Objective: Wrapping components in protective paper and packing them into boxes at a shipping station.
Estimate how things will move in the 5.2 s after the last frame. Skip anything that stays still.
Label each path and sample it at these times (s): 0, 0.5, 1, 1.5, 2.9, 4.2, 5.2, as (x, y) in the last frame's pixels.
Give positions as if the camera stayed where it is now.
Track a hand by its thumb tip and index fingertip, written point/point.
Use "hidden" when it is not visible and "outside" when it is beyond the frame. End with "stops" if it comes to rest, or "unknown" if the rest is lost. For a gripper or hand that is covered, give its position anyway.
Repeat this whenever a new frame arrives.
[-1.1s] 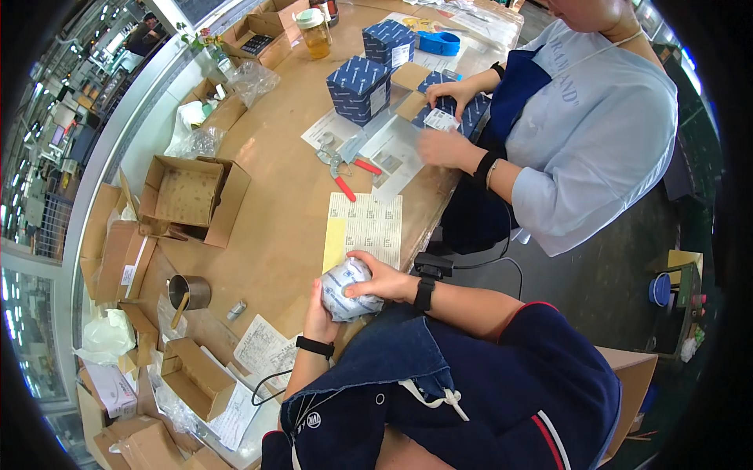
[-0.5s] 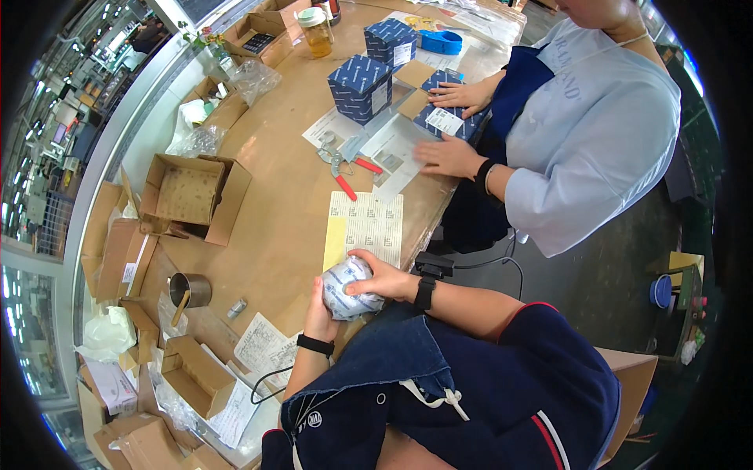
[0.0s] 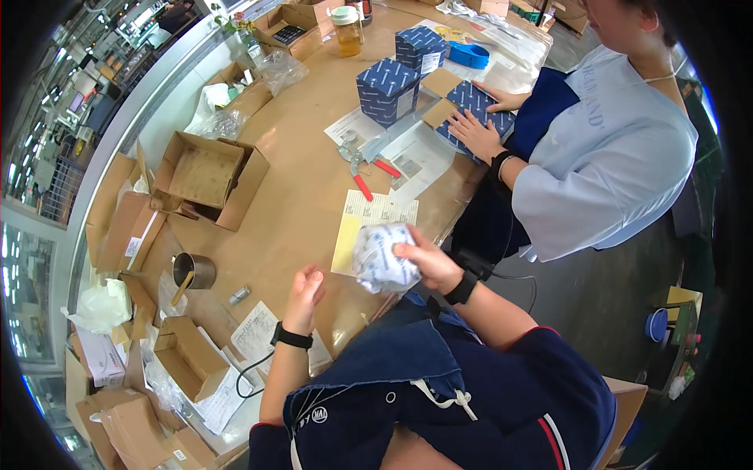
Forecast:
paper-wrapped round component: (386, 257) (465, 210) (473, 215) (507, 244) (350, 220) hidden hidden
blue patterned carton: (473, 116) (473, 116) (473, 116) (392, 164) (359, 226) (350, 219) (350, 201)
left hand: (315, 273)/(316, 265) (321, 265)/(322, 257) (335, 217)/(331, 204) (382, 121)/(367, 124) (249, 302)/(236, 285) (334, 201)/(300, 181) (353, 233)/(358, 215)
right hand: (395, 248)/(393, 229) (491, 200)/(471, 186) (512, 211)/(481, 189) (544, 249)/(514, 223) (377, 227)/(347, 205) (374, 260)/(360, 226) (386, 234)/(382, 208)

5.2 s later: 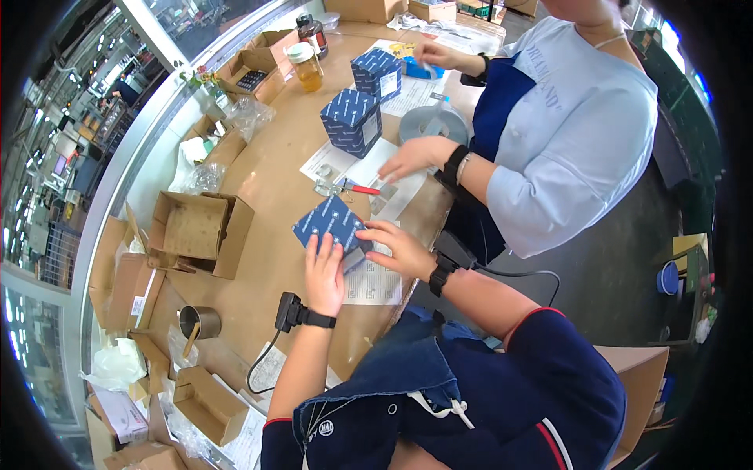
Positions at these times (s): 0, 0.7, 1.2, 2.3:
left hand: (342, 263)/(342, 245) (403, 331)/(410, 308) (514, 356)/(519, 326) unknown
right hand: (372, 258)/(363, 234) (464, 327)/(461, 318) (476, 319)/(474, 308) (418, 335)/(415, 319)

